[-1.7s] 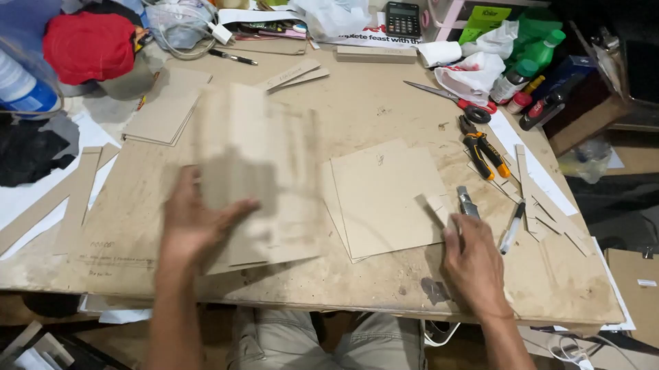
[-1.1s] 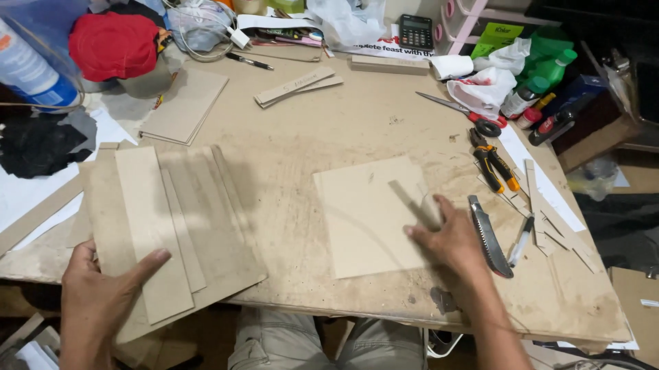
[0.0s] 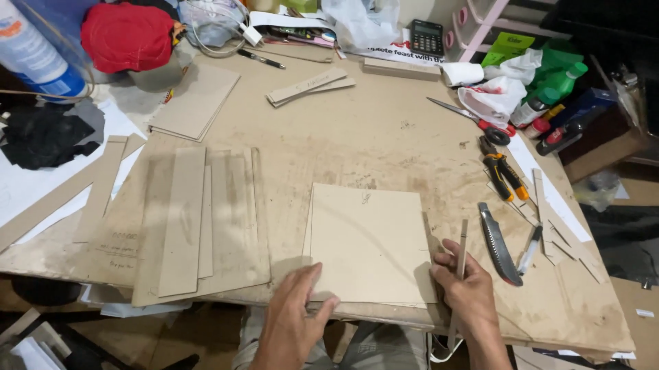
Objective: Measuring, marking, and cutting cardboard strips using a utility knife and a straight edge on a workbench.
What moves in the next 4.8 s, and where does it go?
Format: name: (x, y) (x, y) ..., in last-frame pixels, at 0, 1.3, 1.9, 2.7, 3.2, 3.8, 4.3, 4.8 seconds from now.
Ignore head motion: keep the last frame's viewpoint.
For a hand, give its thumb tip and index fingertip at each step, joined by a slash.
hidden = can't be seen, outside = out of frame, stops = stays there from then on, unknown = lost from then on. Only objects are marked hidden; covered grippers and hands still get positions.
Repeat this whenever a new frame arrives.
stained cardboard cutting board: (203, 223) (201, 221) (328, 204) (365, 221) stops
wide long cardboard strip: (183, 221) (189, 218) (317, 197) (360, 213) (349, 208) (373, 204) (388, 206) (367, 205)
shorter plain cardboard strip: (206, 222) (210, 221) (335, 204) (385, 208) stops
stack of square cardboard sheets: (369, 246) (425, 211) stops
narrow marked cardboard gauge strip: (458, 280) (478, 279) (457, 268) (452, 282) (438, 265) (445, 270) (450, 273) (450, 273)
left hand: (336, 303)/(319, 264) (203, 256)/(121, 226) (326, 237)/(266, 206) (361, 285)/(357, 268) (369, 279)/(374, 259) (392, 270)/(394, 251) (401, 274)/(399, 254) (387, 270)/(378, 250)
right hand: (434, 267)/(444, 244) (454, 270)/(464, 255) (432, 267)/(453, 241) (423, 278)/(416, 253) (413, 262)/(404, 244) (418, 262)/(414, 240) (422, 261)/(421, 239) (424, 261)/(425, 242)

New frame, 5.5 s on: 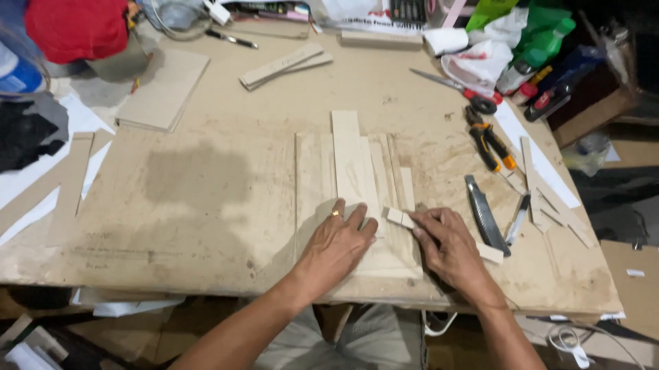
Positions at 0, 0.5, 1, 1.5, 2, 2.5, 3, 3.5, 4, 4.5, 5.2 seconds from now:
narrow marked cardboard gauge strip: (443, 234) (435, 217) (427, 215) (425, 214) (426, 214) (425, 213) (425, 214) (424, 214) (425, 215) (426, 214) (407, 143)
left hand: (371, 237)/(372, 224) (372, 238)/(370, 216) (362, 248)/(358, 216) (358, 238)/(357, 216) (358, 239)/(357, 216) (361, 236)/(358, 214) (361, 233)/(363, 219) (361, 234)/(363, 221) (359, 235)/(364, 220) (363, 229)/(364, 221) (358, 222)/(360, 162)
right hand: (414, 230)/(405, 214) (406, 220)/(395, 211) (399, 222)/(388, 214) (397, 222)/(385, 213) (397, 222)/(384, 212) (398, 221)/(384, 212) (399, 224)/(385, 214) (397, 223)/(384, 215) (397, 224)/(384, 215) (397, 224)/(383, 215) (387, 150)/(374, 140)

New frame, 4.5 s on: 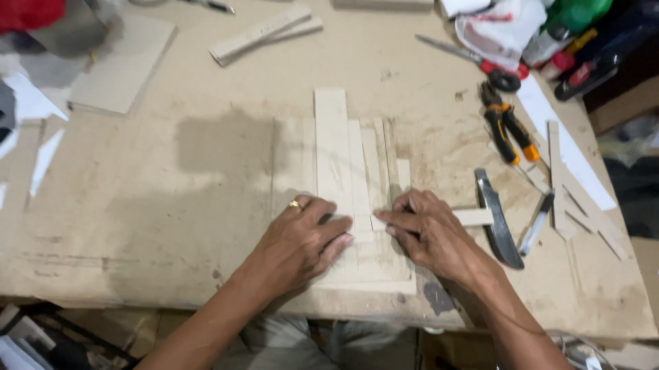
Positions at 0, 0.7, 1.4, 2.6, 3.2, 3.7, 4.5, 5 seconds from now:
narrow marked cardboard gauge strip: (423, 220) (407, 130) stops
left hand: (347, 238)/(350, 226) (341, 230)/(348, 155) (342, 236)/(349, 156) (342, 235)/(348, 156) (342, 234)/(347, 156) (342, 236)/(349, 158) (344, 235)/(345, 154) (345, 234)/(346, 152)
right hand: (389, 230)/(373, 218) (383, 138)/(368, 127) (381, 141)/(365, 129) (380, 145)/(363, 134) (378, 144)/(363, 133) (382, 146)/(363, 132) stops

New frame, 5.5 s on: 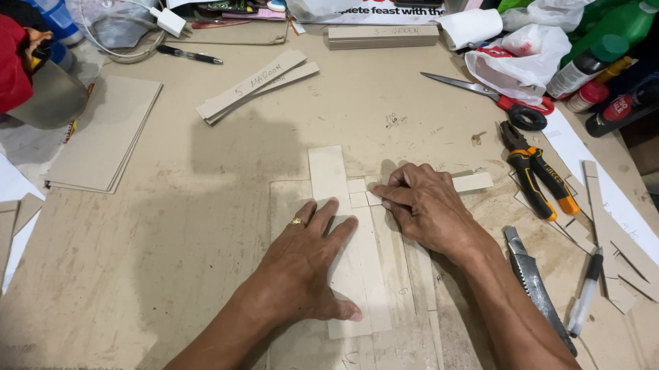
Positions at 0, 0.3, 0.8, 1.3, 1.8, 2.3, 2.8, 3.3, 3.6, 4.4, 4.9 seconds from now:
narrow marked cardboard gauge strip: (421, 190) (420, 190) (420, 191) (451, 249) (452, 299) stops
right hand: (389, 206)/(372, 194) (389, 206)/(371, 193) (389, 206)/(371, 193) (415, 273)/(400, 257) (416, 315)/(399, 302) (413, 315)/(395, 297) (415, 316)/(396, 302) stops

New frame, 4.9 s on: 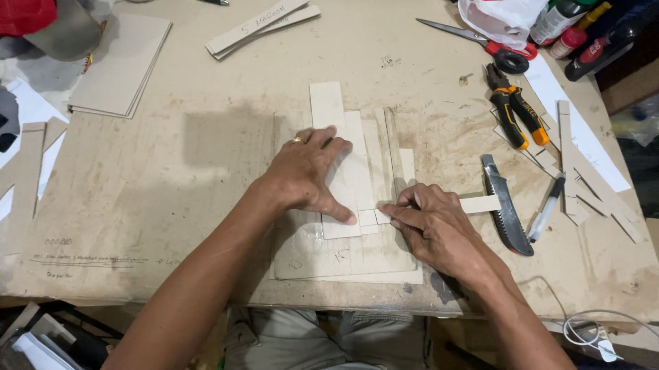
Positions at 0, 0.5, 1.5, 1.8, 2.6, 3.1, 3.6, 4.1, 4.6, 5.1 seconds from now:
narrow marked cardboard gauge strip: (428, 210) (430, 209) (437, 196) (423, 130) (407, 111) (407, 110) (407, 110) (408, 112) (447, 165) (430, 213)
left hand: (348, 225)/(348, 149) (348, 225)/(348, 149) (352, 226)/(343, 140) (356, 222)/(343, 138) (354, 232)/(347, 136) (353, 233)/(353, 140) (355, 232)/(353, 139) (356, 230)/(354, 139) (354, 225)/(351, 155) (353, 246)/(349, 152)
right hand: (396, 225)/(383, 216) (399, 226)/(383, 218) (401, 212)/(389, 196) (390, 140)/(377, 131) (384, 127)/(363, 116) (381, 125)/(362, 115) (379, 124)/(362, 115) (382, 125)/(364, 117) (411, 180)/(394, 175) (397, 227)/(383, 214)

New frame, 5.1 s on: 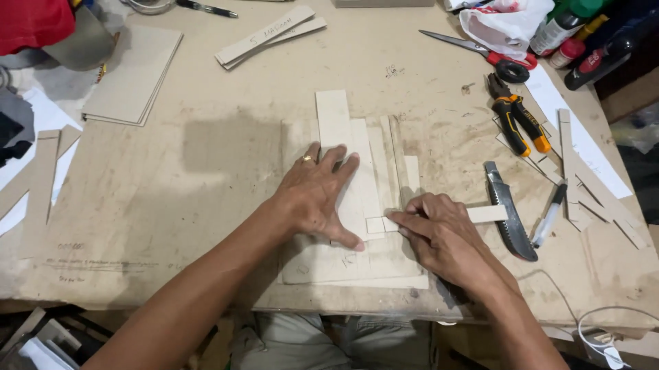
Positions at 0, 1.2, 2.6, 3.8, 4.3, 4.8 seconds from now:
left hand: (361, 251)/(356, 160) (360, 251)/(358, 163) (359, 234)/(357, 161) stops

